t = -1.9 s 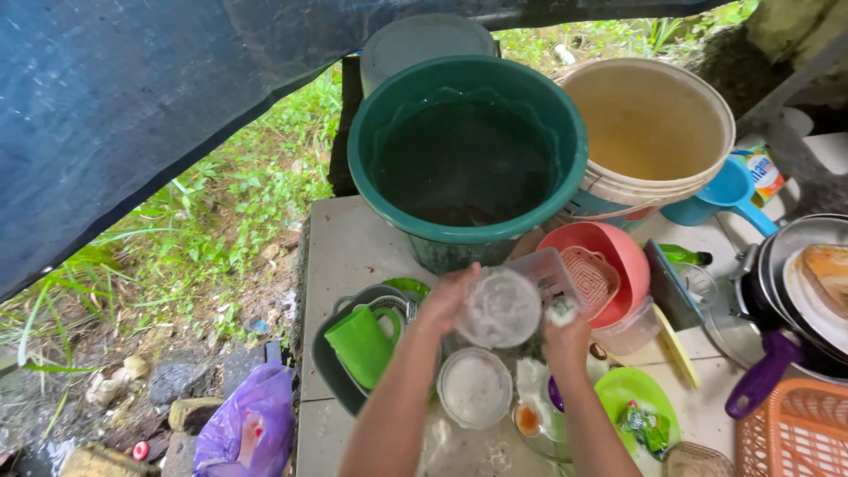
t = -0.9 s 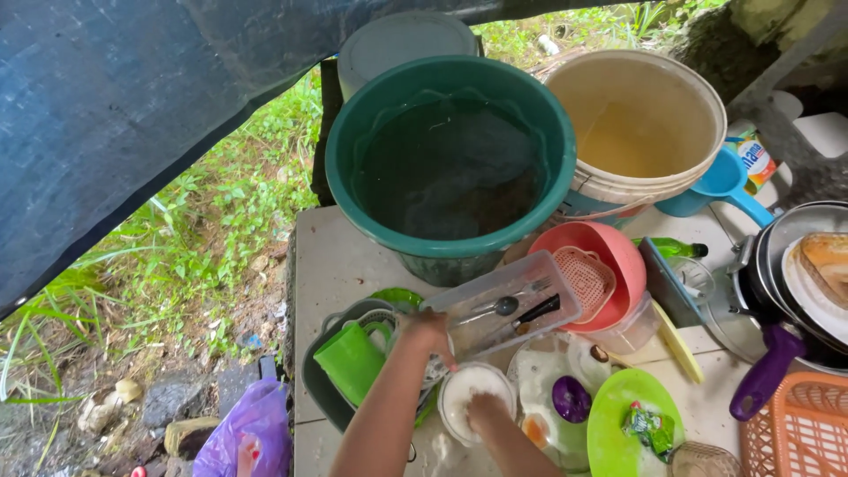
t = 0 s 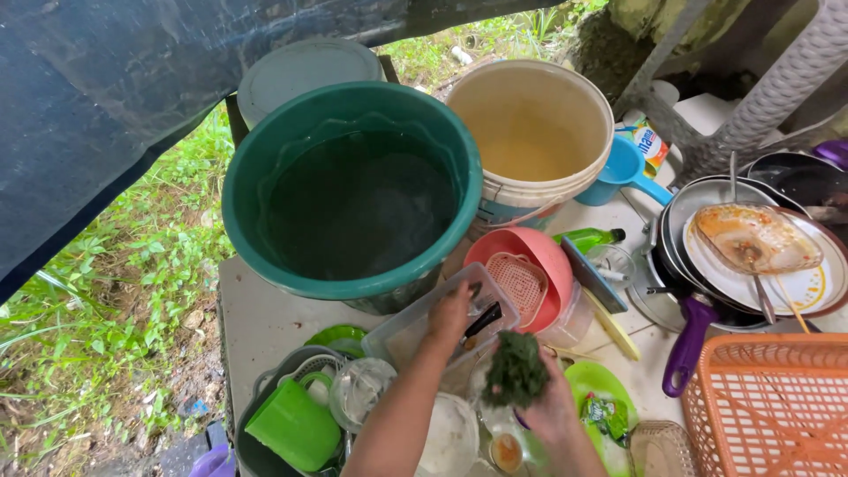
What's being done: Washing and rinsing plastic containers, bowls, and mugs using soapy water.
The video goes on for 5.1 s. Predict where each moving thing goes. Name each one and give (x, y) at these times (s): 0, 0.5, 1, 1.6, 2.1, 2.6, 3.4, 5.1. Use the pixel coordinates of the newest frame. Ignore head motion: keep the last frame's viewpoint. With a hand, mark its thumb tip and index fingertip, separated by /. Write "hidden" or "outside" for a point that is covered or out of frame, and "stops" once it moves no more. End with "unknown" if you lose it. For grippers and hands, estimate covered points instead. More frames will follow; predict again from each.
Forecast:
small clear round plastic cup: (362, 394) (362, 394) (362, 394) (362, 394) (362, 394) (362, 394) hidden (283, 329)
dark green scouring pad: (517, 370) (505, 339) (555, 328) (536, 361) (497, 334) (476, 351) (535, 365) (433, 436)
metal spoon: (472, 291) (507, 325) (488, 332) (512, 324) (470, 357) hidden hidden hidden
left hand: (468, 297)/(467, 288) (500, 361)/(511, 356) (489, 338)/(495, 355) (510, 348)/(520, 345) (482, 395)/(488, 379) (312, 367)/(300, 370) (450, 345)/(435, 323) (332, 283)/(325, 272)
right hand: (541, 344)/(509, 337) (512, 351)/(507, 327) (569, 319)/(570, 307) (552, 340)/(543, 341) (510, 302)/(500, 306) (486, 326)/(467, 327) (544, 330)/(528, 339) outside/(429, 458)

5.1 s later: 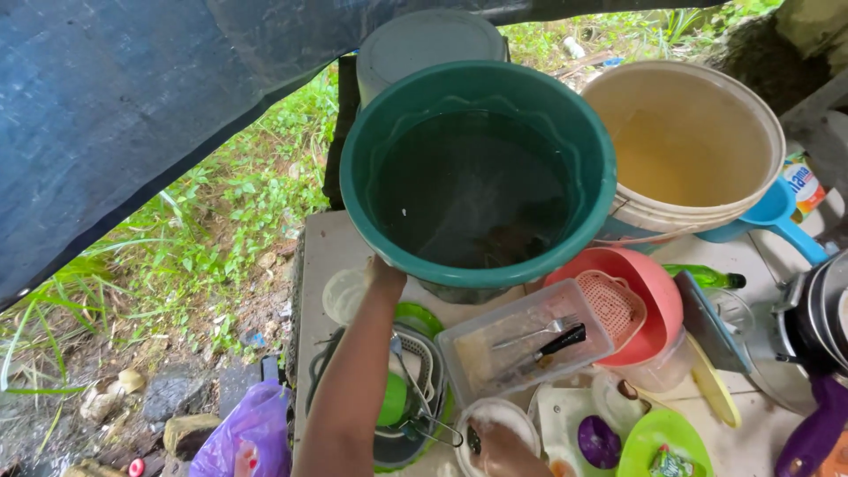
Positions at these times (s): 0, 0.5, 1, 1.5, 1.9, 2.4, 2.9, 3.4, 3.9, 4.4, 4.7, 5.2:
small clear round plastic cup: (348, 297) (361, 279) (355, 290) stops
dark green scouring pad: (474, 439) (508, 433) (548, 428) (593, 421) (560, 349) (581, 350) (631, 365) (569, 370) (627, 366) (548, 407) (544, 408) (536, 402)
metal fork: (530, 333) (530, 333) (530, 333) (550, 325) (555, 339) (566, 369) (574, 370) (607, 379) (582, 375) (559, 384) (551, 386) (499, 376)
left hand: (400, 262)/(394, 249) (399, 257)/(397, 244) (446, 348)/(435, 355) (534, 332)/(538, 321) (565, 351)/(570, 347) (546, 376)/(561, 384) (544, 376)/(549, 394) (552, 391)/(554, 394) (548, 386)/(551, 395) (541, 344)/(553, 353) (533, 347)/(548, 356) (485, 315)/(500, 321)

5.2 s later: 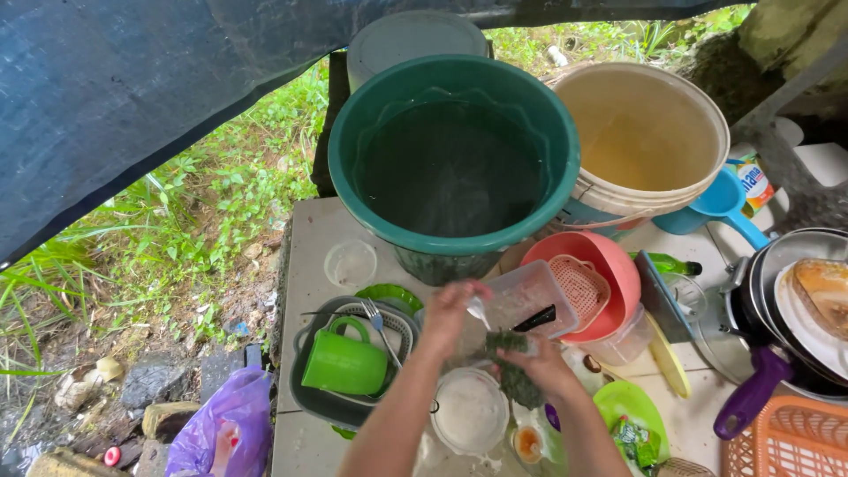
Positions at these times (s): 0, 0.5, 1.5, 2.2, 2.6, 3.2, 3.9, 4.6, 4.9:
dark green scouring pad: (515, 368) (508, 387) (494, 419) (565, 300) (549, 312) (600, 332) (500, 328) (516, 330) (527, 326)
metal fork: (481, 315) (362, 282) (411, 340) stops
black-handled knife: (521, 326) (521, 326) (536, 327) (517, 307) (498, 287) (505, 300) (466, 309) (496, 313) (494, 317)
left hand: (471, 286)/(485, 291) (365, 259)/(371, 256) (533, 331)/(532, 328) (558, 338)/(566, 311) (518, 274)/(513, 292) (501, 265)/(504, 263) (453, 290)/(449, 293) (463, 289)/(465, 292) (450, 294)/(456, 314)
right hand: (502, 353)/(514, 333) (493, 375)/(500, 352) (475, 428)/(471, 407) (563, 301)/(581, 294) (570, 303)/(575, 296) (622, 328)/(631, 316) (509, 335)/(514, 323) (533, 344)/(532, 328) (517, 339)/(517, 328)

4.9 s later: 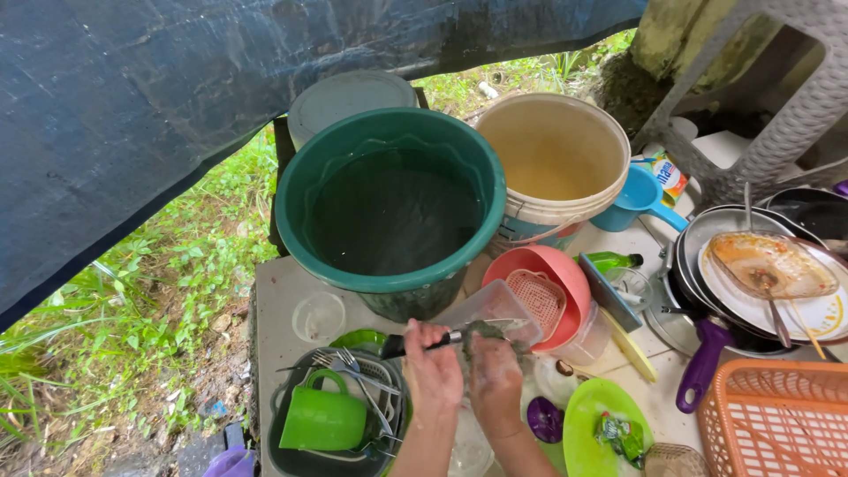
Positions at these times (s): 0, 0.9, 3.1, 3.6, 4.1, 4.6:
dark green scouring pad: (485, 339) (519, 346) hidden (471, 467) stops
clear rectangular plastic container: (477, 329) (477, 329) (477, 329) (477, 329) (503, 329) (599, 362)
black-handled knife: (453, 337) (414, 335) (398, 341) stops
left hand: (410, 323)/(419, 341) (364, 328)/(371, 344) (468, 235)/(476, 234) (498, 269)/(498, 286) (442, 318)/(436, 313) (495, 338)/(457, 269)
right hand: (480, 354)/(477, 343) (542, 330)/(529, 322) unknown

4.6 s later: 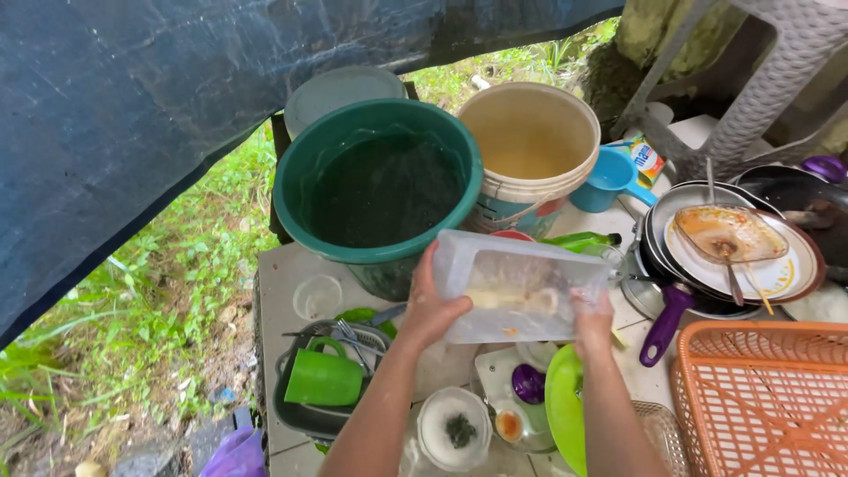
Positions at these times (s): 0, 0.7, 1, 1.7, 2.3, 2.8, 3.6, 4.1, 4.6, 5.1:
dark green scouring pad: (460, 431) (460, 431) (460, 431) (460, 431) (460, 431) (460, 431) (456, 439) (474, 312) (467, 297) (464, 299)
clear rectangular plastic container: (522, 289) (530, 319) (519, 328) (523, 321) (510, 283) (502, 285) (504, 274) (547, 297) (539, 302) (541, 306)
left hand: (465, 302)/(430, 242) (479, 313)/(464, 313) (471, 319)/(458, 318) (473, 327)/(456, 328) (463, 310)/(445, 317) (466, 324)/(446, 327) (449, 307)/(434, 301) (470, 312)/(463, 281) (458, 302)/(455, 272) (454, 298)/(456, 272)
right hand: (573, 289)/(581, 279) (521, 330)/(514, 317) (519, 336)/(516, 329) (470, 357)/(465, 337) (465, 364)/(459, 335) (514, 342)/(500, 312) (457, 433)/(449, 421) (495, 305)/(490, 290) (483, 302)/(475, 281) (479, 316)/(462, 294)

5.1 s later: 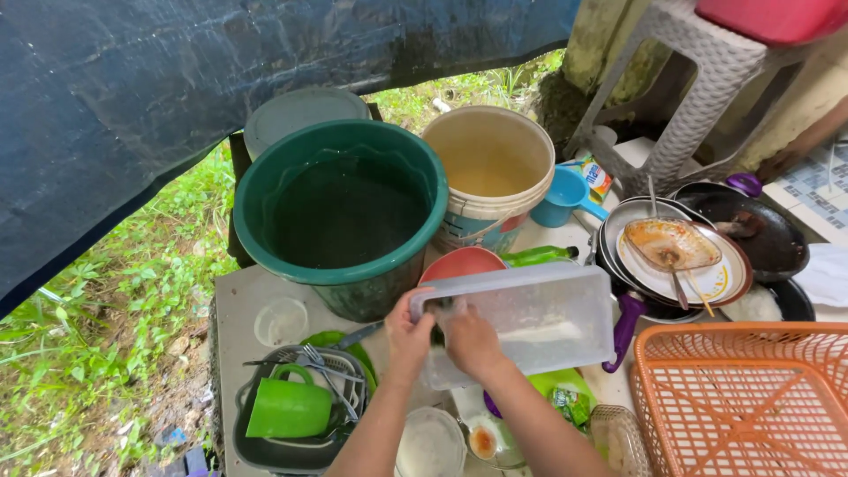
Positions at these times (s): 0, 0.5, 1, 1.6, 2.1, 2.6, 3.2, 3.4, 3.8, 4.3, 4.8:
dark green scouring pad: (439, 319) (439, 335) (447, 347) (455, 354) (459, 318) (528, 300) (506, 305) (536, 284) (510, 307) (531, 287) (506, 296)
clear rectangular plastic container: (514, 323) (517, 324) (532, 316) (502, 304) (527, 326) (487, 319) (478, 291) (472, 295) (471, 294) (463, 294) (454, 297)
left hand: (430, 318)/(432, 292) (422, 316)/(428, 301) (439, 323)/(442, 312) (438, 321)/(437, 308) (451, 339)/(448, 324) (441, 338)/(436, 324) (444, 336)/(435, 321) (445, 341)/(435, 326) stops
right hand: (453, 336)/(437, 314) (445, 350)/(432, 329) (450, 320)/(453, 308) (448, 341)/(451, 346) (472, 313)/(478, 308) (532, 286)/(536, 284) (513, 301)/(514, 290) (527, 291)/(530, 278) (521, 308)/(511, 288) (532, 310)/(521, 290) (499, 329)/(496, 305)

